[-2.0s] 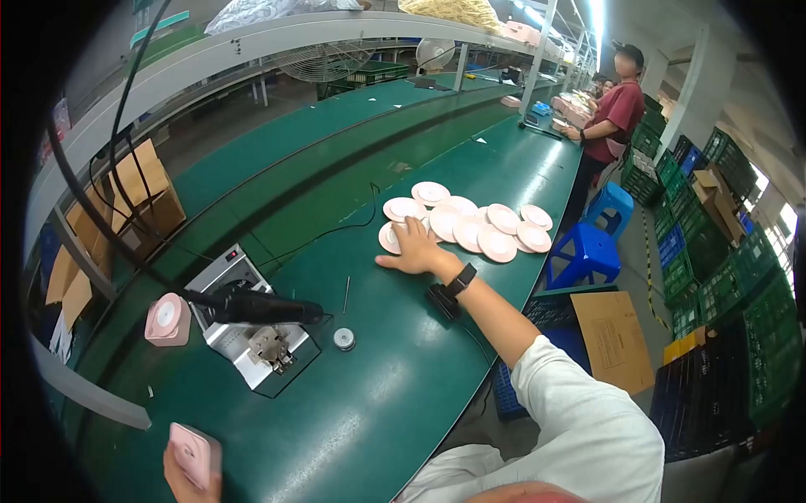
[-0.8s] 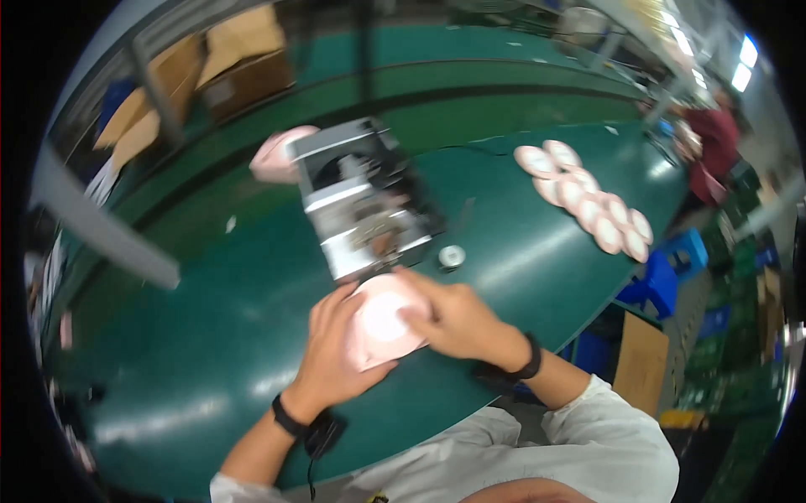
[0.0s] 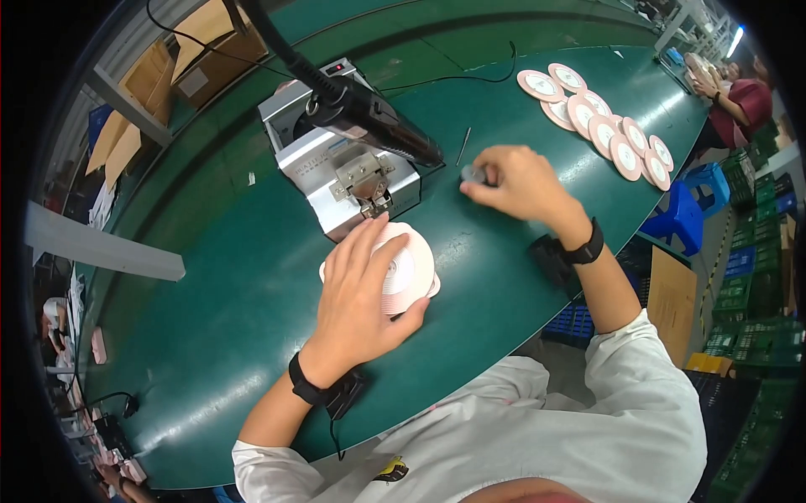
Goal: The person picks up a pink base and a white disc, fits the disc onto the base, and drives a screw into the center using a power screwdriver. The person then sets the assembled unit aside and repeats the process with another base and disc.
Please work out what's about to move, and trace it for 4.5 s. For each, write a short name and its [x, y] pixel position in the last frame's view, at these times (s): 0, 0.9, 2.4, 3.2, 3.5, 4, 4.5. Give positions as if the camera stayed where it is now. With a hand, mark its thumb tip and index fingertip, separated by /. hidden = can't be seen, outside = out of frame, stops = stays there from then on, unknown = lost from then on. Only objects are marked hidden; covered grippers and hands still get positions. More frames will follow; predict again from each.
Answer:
pink record-player base: [382, 277] [396, 276] [428, 278] [423, 276] [421, 277] [418, 277] [398, 282]
pink disc with white center: [395, 268] [389, 267] [424, 272] [418, 266] stops
small round metal puck: [475, 175] [442, 131] stops
thin metal rod: [463, 145] [463, 148] [449, 123] [449, 123] [431, 114] [436, 132] [436, 132]
left hand: [419, 303]/[404, 240] [422, 325]/[401, 248] [432, 312]/[433, 242] [430, 303]/[421, 223] [425, 305]/[416, 234] [425, 320]/[412, 247] [416, 316]/[371, 229]
right hand: [465, 193]/[477, 169] [467, 142]/[475, 137] [451, 135]/[462, 135] [460, 133]/[468, 129] [442, 129]/[452, 129] [457, 139]/[464, 126] [431, 305]/[395, 257]

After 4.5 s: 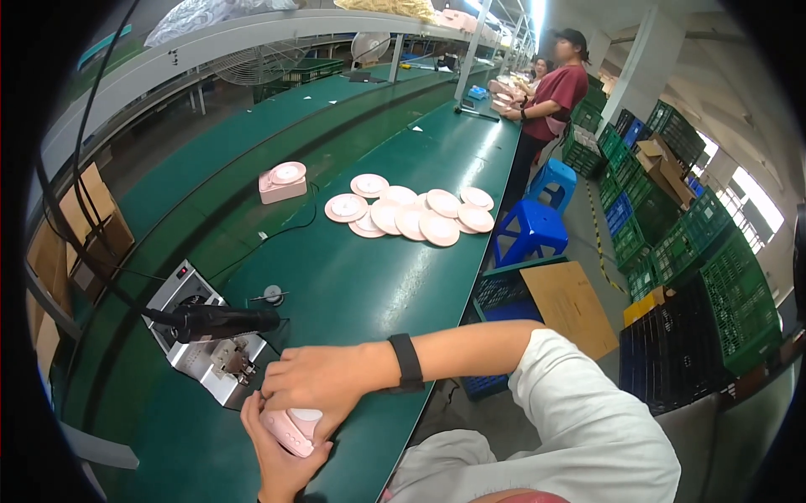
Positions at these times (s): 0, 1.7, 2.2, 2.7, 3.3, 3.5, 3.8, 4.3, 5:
pink record-player base: [293, 425] [299, 416] [305, 415] [307, 410] [309, 406] [301, 409] [300, 414] [294, 415] [294, 415]
pink record-player base: [100, 423] [100, 423] [100, 423] [100, 423] [100, 423] [100, 423] [100, 423] [100, 423] [111, 380]
pink disc with white center: [302, 412] [302, 402] [307, 400] [309, 393] [310, 390] [304, 391] [305, 396] stops
black power screwdriver: [224, 322] [224, 322] [224, 322] [224, 322] [234, 224] [194, 301] [165, 345] [168, 364] [206, 313]
left hand: [323, 445]/[253, 393] [314, 458]/[264, 406] [319, 452]/[266, 403] [321, 445]/[270, 399] [327, 439]/[275, 394] [328, 438]/[274, 394] [329, 440]/[274, 399] [218, 426]/[179, 413] [121, 383]/[95, 397]
right hand: [325, 432]/[280, 408] [437, 319]/[448, 291] [424, 317]/[430, 296] [260, 331]/[240, 271] [239, 254]/[239, 222] [221, 243]/[215, 239] [181, 318]/[180, 307] [201, 266]/[180, 276] [197, 308]/[191, 309]

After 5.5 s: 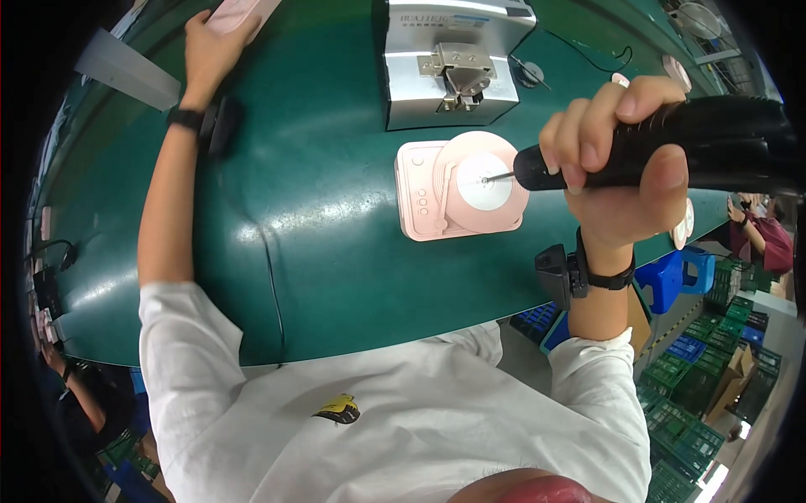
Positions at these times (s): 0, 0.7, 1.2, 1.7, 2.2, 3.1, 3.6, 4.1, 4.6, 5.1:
pink record-player base: [455, 189] [455, 189] [444, 200] outside outside outside outside outside outside hidden
pink record-player base: [242, 14] [203, 154] [203, 154] [223, 164] [242, 174] [466, 214] [432, 211] [465, 217] [447, 209] [395, 186]
pink disc with white center: [484, 181] [484, 181] [455, 190] [296, 6] [296, 6] [296, 6] [296, 6] [296, 6] hidden hidden
pink disc with white center: [654, 206] [654, 206] [654, 206] [654, 206] [658, 198] [479, 206] [466, 205] [473, 206] [448, 198] [410, 174]
black power screwdriver: [655, 147] [684, 296] [682, 275] [659, 105] [627, 99] [627, 99] [627, 99] [627, 99] [683, 27] outside
left hand: [245, 20]/[194, 18] [411, 220]/[409, 124] [449, 240]/[430, 153] [272, 75]/[243, 32] [252, 216]/[215, 149] [433, 252]/[460, 159] [416, 264]/[422, 162] [437, 266]/[446, 159] [433, 245]/[452, 161] [412, 228]/[409, 150]
right hand: [703, 179]/[624, 96] [661, 137]/[604, 92] [723, 183]/[674, 120] [621, 102]/[607, 78] [645, 216]/[656, 207] [468, 257]/[494, 190] [480, 250]/[512, 194] [508, 193]/[574, 118] [594, 36]/[591, 30] outside

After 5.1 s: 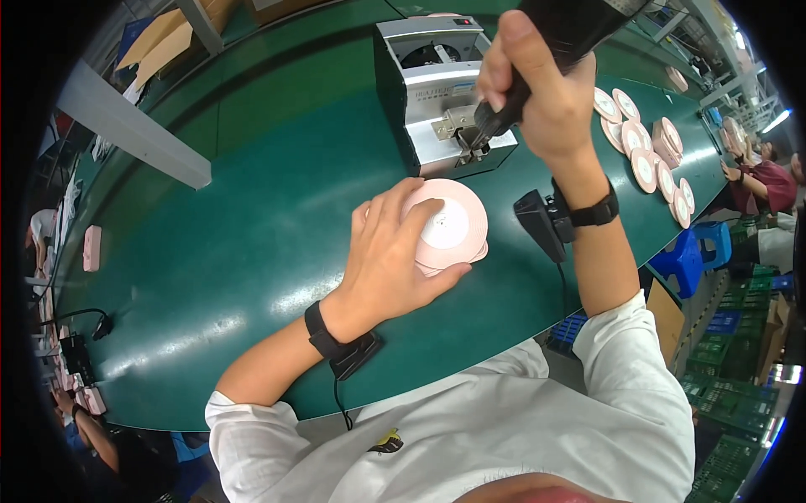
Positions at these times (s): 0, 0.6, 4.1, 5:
pink record-player base: [435, 234] [450, 225] [553, 42] [553, 42]
pink record-player base: [92, 248] [92, 248] [212, 291] [330, 270]
pink disc with white center: [644, 170] [644, 170] hidden [427, 229]
black power screwdriver: [548, 53] [513, 127] hidden [470, 122]
left hand: [452, 268]/[439, 204] [456, 265]/[423, 177] [238, 280]/[206, 245] unknown
right hand: [504, 13]/[504, 60] [534, 89]/[493, 118] [563, 251]/[549, 225] [444, 283]/[420, 214]

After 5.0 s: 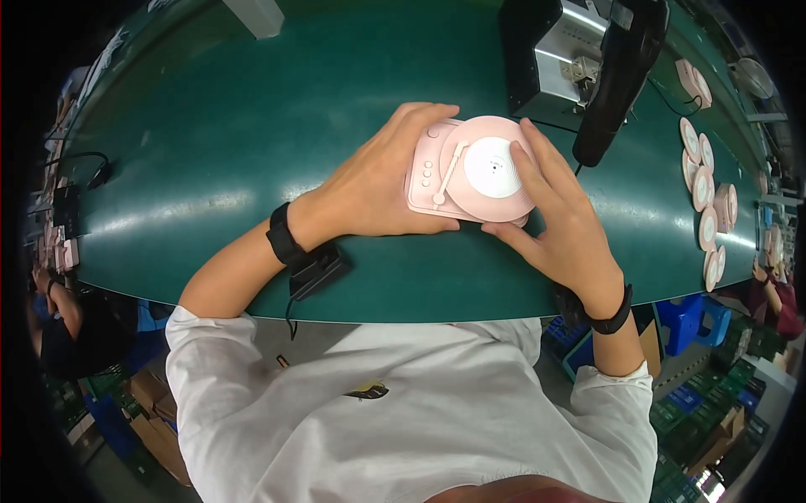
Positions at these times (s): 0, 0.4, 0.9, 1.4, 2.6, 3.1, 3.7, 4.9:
pink record-player base: [408, 159] [464, 177] [488, 175] [502, 179] [522, 184] [455, 150] [615, 15] [615, 15]
pink disc with white center: [492, 167] [493, 171] [511, 168] [528, 171] [550, 176] [423, 133] outside outside
black power screwdriver: [621, 78] [621, 78] [718, 106] [683, 101] [678, 126] [685, 86] [630, 94] [630, 94]
right hand: [497, 227]/[510, 145] [628, 107]/[662, 107] unknown

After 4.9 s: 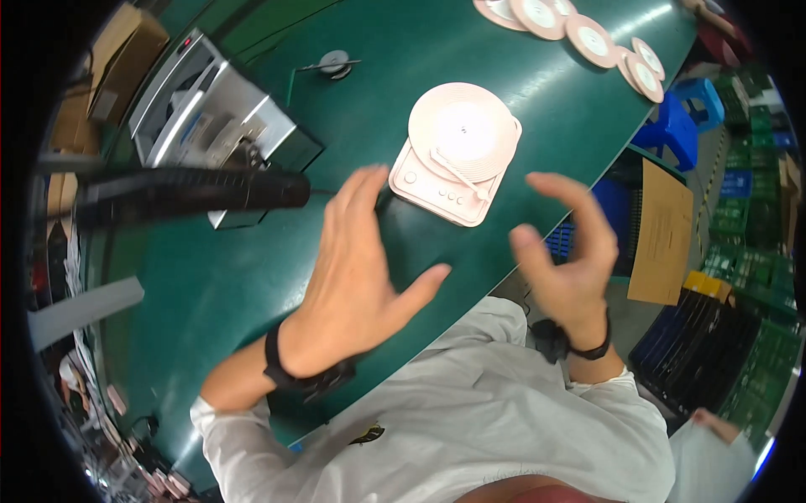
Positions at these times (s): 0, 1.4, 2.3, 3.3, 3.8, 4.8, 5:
thin metal rod: [330, 64] [350, 54] hidden [439, 130] [435, 140] [409, 129] [402, 137]
left hand: [425, 270]/[384, 174] [460, 211]/[439, 125] [458, 213]/[433, 131] [463, 207]/[433, 123] [465, 207]/[433, 120] [464, 218]/[439, 127] [462, 217]/[436, 126]
right hand: [517, 223]/[541, 176] [345, 59]/[348, 54] [328, 75]/[326, 67] [498, 77]/[486, 97] [485, 96]/[483, 113] [489, 111]/[492, 127] [487, 110]/[492, 125]

